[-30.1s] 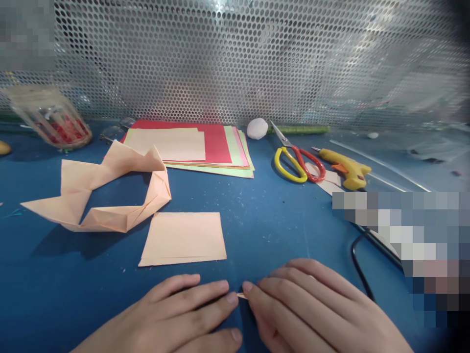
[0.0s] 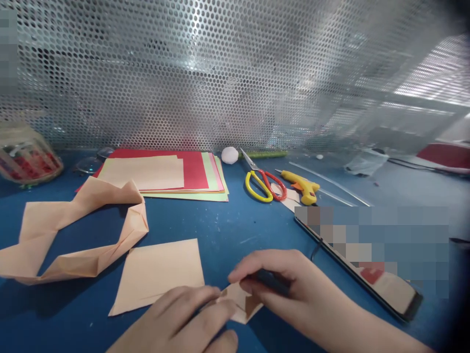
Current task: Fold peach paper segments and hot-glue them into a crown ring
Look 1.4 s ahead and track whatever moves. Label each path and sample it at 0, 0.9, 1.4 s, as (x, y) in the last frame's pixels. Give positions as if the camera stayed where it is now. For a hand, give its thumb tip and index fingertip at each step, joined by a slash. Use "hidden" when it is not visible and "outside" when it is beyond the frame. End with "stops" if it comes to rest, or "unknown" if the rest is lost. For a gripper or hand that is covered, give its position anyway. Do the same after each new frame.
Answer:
small folded peach paper segment: (239, 301) (230, 306) (234, 305)
right hand: (244, 281)/(227, 287) (242, 321)/(243, 328) (250, 313)/(242, 333)

